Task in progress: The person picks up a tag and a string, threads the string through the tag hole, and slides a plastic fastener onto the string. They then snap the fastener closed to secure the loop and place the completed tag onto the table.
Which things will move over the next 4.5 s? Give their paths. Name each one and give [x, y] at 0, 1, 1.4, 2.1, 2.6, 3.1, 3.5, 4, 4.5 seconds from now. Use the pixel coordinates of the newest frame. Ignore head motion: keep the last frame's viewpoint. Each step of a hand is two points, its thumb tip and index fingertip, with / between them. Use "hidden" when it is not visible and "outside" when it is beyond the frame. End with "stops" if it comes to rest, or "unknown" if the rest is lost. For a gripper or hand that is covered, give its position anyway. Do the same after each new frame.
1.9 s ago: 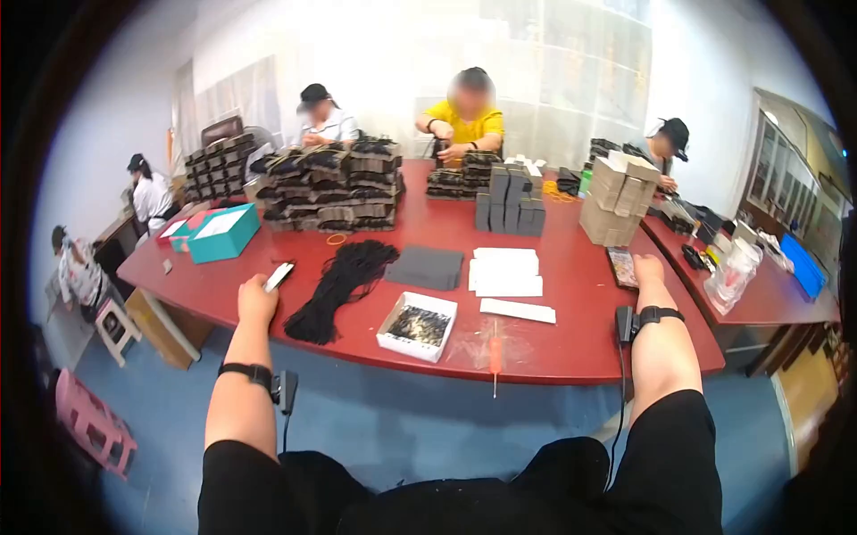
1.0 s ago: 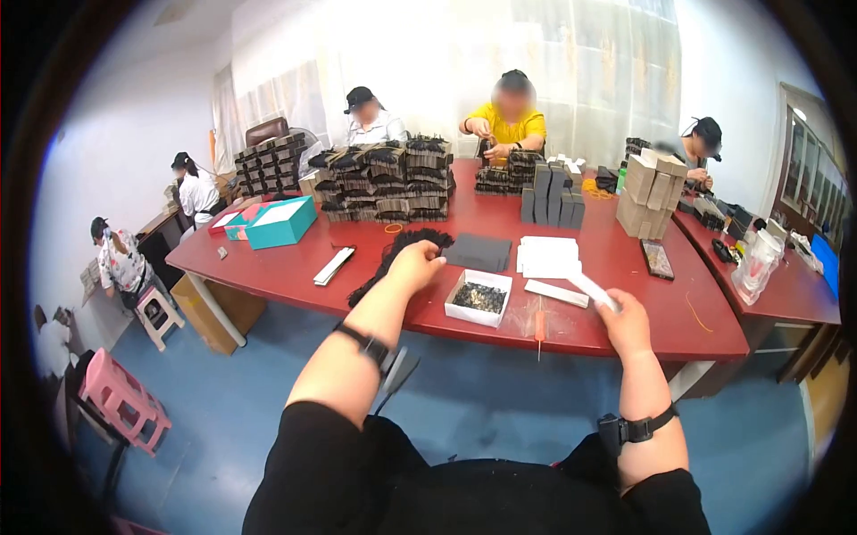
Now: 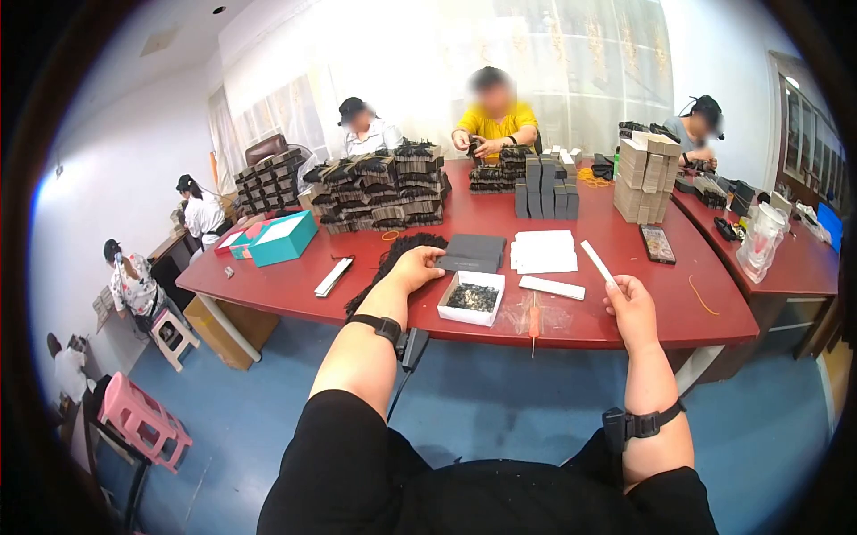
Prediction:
white paper tag: [599, 265] [610, 315] [550, 383] [537, 357] [528, 363] stops
black paper tag: [465, 263] [559, 369] [559, 369] [504, 359] [504, 359] hidden hidden hidden hidden
black string: hidden hidden hidden hidden hidden [374, 274] [427, 282] [516, 294] [571, 272]
left hand: [441, 275]/[443, 255] [534, 362]/[535, 349] [530, 359]/[536, 347] [446, 382]/[445, 376] [395, 296]/[388, 285] [375, 260]/[375, 264] [490, 342]/[491, 337] [475, 295]/[470, 291] [466, 307]/[462, 301]
right hand: [609, 284]/[610, 281] [617, 335]/[619, 322] [564, 397]/[563, 391] [542, 376]/[539, 379] [561, 286]/[559, 297] [560, 292]/[560, 300] [521, 337]/[511, 300] [562, 298]/[559, 302] [575, 289]/[572, 290]

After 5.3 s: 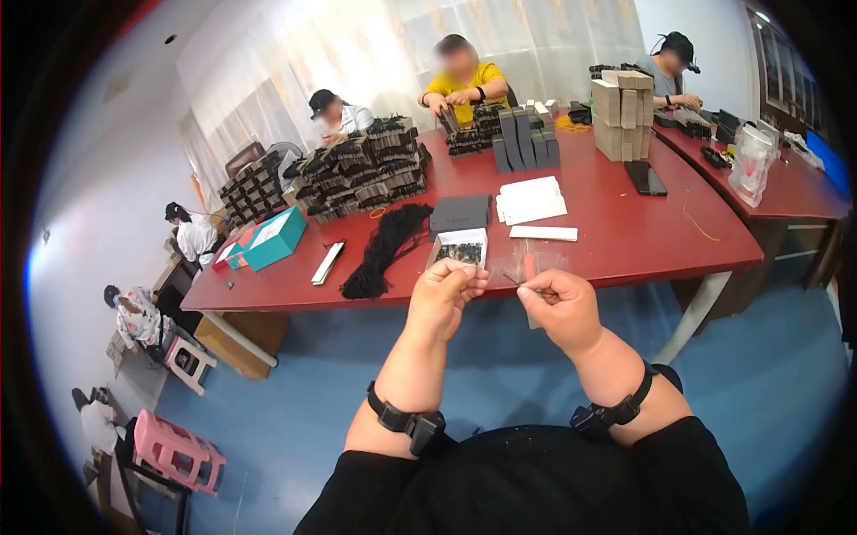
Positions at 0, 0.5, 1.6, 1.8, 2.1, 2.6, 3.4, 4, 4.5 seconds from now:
black string: [525, 288] [535, 316] [576, 248] [578, 252] [526, 341] [534, 347] [508, 326] [520, 327] [512, 323]
small fastener pin: [474, 272] [500, 288] [504, 321] [484, 313] hidden hidden hidden hidden hidden
left hand: [469, 270]/[469, 273] [494, 292]/[496, 285] [496, 319]/[501, 320] [476, 318]/[476, 317] [505, 332]/[509, 322] [505, 321]/[505, 313] [497, 328]/[494, 327] [503, 334]/[508, 304] [510, 329]/[503, 329]
right hand: [522, 296]/[524, 295] [518, 311]/[525, 310] [592, 249]/[588, 248] [595, 256]/[590, 256] [572, 266]/[566, 266] [522, 307]/[516, 308] [515, 332]/[515, 332] [535, 327]/[535, 331] [522, 315]/[520, 309]

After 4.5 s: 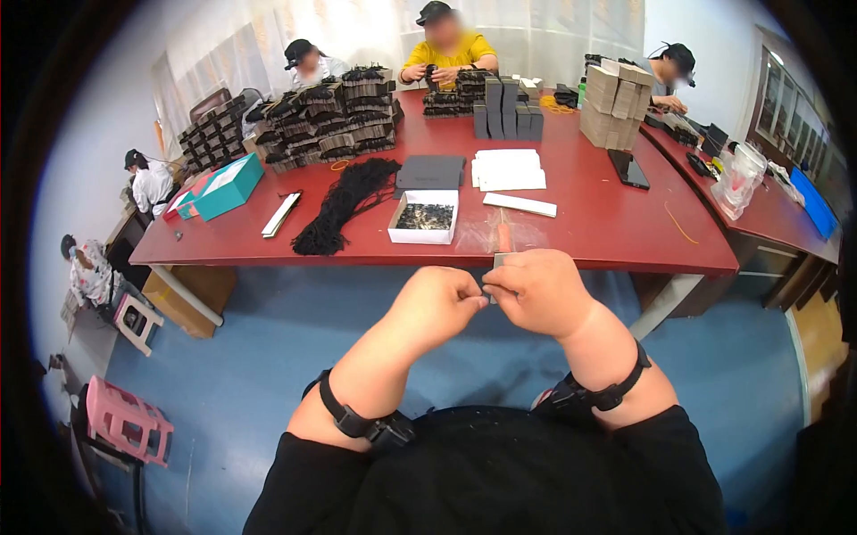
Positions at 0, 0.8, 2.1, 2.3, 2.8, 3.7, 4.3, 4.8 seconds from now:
black string: [485, 296] [476, 269] [486, 291] [487, 290] [474, 285] [480, 288] [471, 292] [468, 283]
left hand: [481, 302]/[473, 302] [482, 280]/[477, 278] [481, 294]/[474, 284] [479, 301]/[470, 287] [457, 283]/[454, 282] [433, 288]/[433, 286] [426, 299]/[427, 298] [417, 290]/[418, 286]
right hand: [498, 289]/[496, 281] [493, 266]/[478, 270] [495, 291]/[489, 289] [498, 287]/[490, 287] [495, 295]/[491, 294] [512, 286]/[516, 276] [500, 287]/[503, 278] [506, 278]/[509, 274]

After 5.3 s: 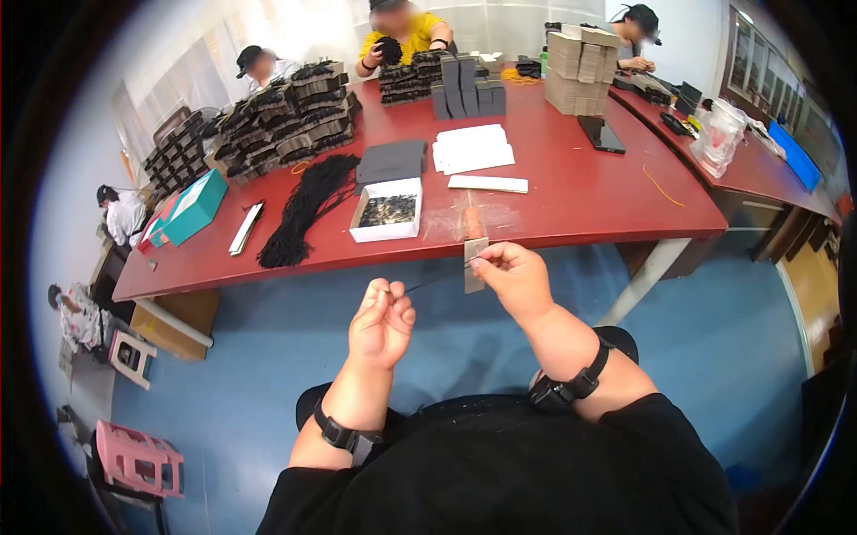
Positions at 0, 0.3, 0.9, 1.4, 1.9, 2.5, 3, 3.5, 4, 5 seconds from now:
white paper tag: [474, 265] [480, 264] [447, 338] [437, 350] [456, 355] [441, 341] [231, 203] [245, 217] [256, 228] [256, 228]
black string: [434, 278] [449, 294] [463, 296] [456, 305] [456, 307] [477, 295] [264, 191] [266, 196] stops
white paper tag: hidden hidden hidden [486, 184] [486, 184] [486, 184] [486, 184] [488, 181] [493, 173] [568, 158]
black paper tag: hidden hidden hidden hidden hidden hidden hidden [389, 175] [391, 176] [520, 276]
left hand: [381, 291]/[382, 289] [411, 320]/[406, 323] [434, 347]/[431, 347] [424, 334]/[422, 336] [440, 304]/[438, 303] [460, 339]/[460, 338] [245, 189]/[248, 187] [302, 181]/[297, 164] [354, 200]/[363, 182] [480, 269]/[479, 252]
right hand: [476, 262]/[477, 259] [478, 279]/[482, 273] [459, 336]/[455, 322] [488, 270]/[483, 278] [447, 313]/[438, 300] [507, 256]/[505, 255] [503, 196]/[505, 165] [512, 193]/[515, 184] [521, 187]/[522, 171] [567, 190]/[577, 176]

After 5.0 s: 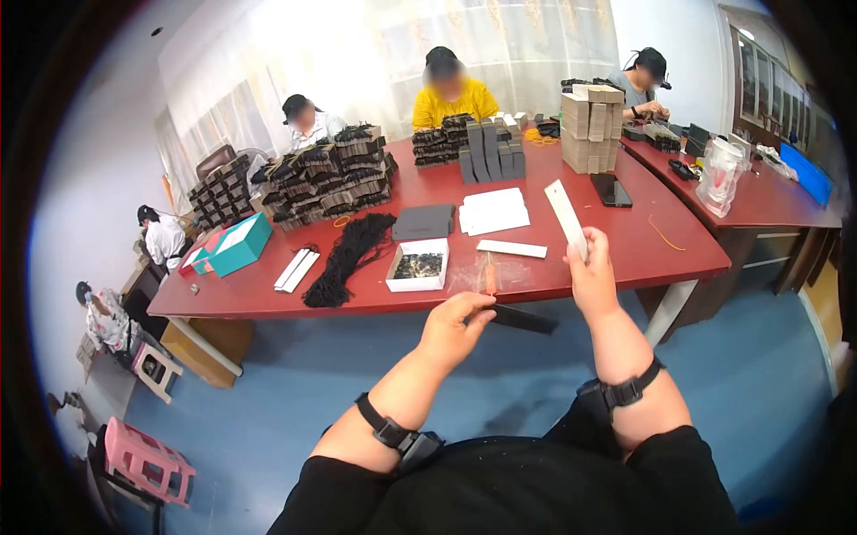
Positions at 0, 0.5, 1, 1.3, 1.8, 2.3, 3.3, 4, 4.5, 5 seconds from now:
white paper tag: [566, 219] [507, 325] [468, 311] stops
black paper tag: [524, 320] [473, 320] [473, 320] [473, 320] [473, 320] hidden hidden hidden hidden hidden
black string: hidden hidden hidden hidden hidden [513, 371] [501, 253] [508, 254] [490, 343] [490, 338]
small fastener pin: hidden hidden hidden hidden hidden hidden hidden [420, 261] [448, 298] [453, 305]
left hand: [495, 316]/[494, 302] [481, 327]/[474, 290] [423, 343]/[417, 331] [338, 284]/[326, 281] [369, 250]/[371, 256] [455, 319]/[454, 314] [422, 274]/[412, 271] [413, 262]/[413, 260] [440, 302]/[430, 298] [449, 311]/[438, 305]
right hand: [570, 246]/[581, 233] [532, 340]/[542, 319] [511, 328]/[528, 309] [527, 244]/[529, 246] [538, 232]/[534, 222] [465, 320]/[464, 317] [520, 244]/[519, 245] [518, 253]/[517, 256] [464, 316]/[467, 309] [468, 314]/[471, 308]

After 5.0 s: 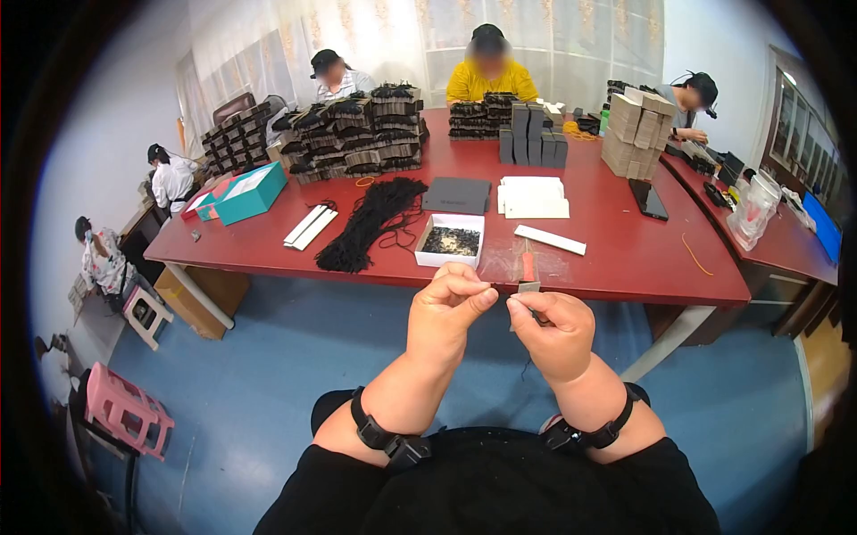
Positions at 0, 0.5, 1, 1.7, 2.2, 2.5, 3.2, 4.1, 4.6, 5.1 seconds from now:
black string: [534, 334] [517, 291] [589, 258] [519, 336] [506, 334] [509, 327] [501, 324] [510, 323] [515, 346] [513, 311]
small fastener pin: [499, 293] [510, 288] [487, 323] hidden hidden hidden hidden hidden hidden hidden
left hand: [493, 299]/[484, 290] [507, 303]/[502, 285] [481, 323]/[475, 326] [499, 323]/[496, 286] [500, 336]/[501, 330] [504, 328]/[502, 323] [495, 325]/[487, 332] [514, 318]/[505, 311] [512, 343]/[514, 336] [511, 319]/[509, 318]
right hand: [514, 305]/[519, 299] [520, 293]/[509, 291] [595, 266]/[592, 263] [511, 316]/[507, 320] [512, 337]/[509, 336] [512, 328]/[513, 329] [514, 326]/[517, 315] [520, 298]/[514, 302] [525, 350]/[528, 343] [519, 317]/[519, 315]

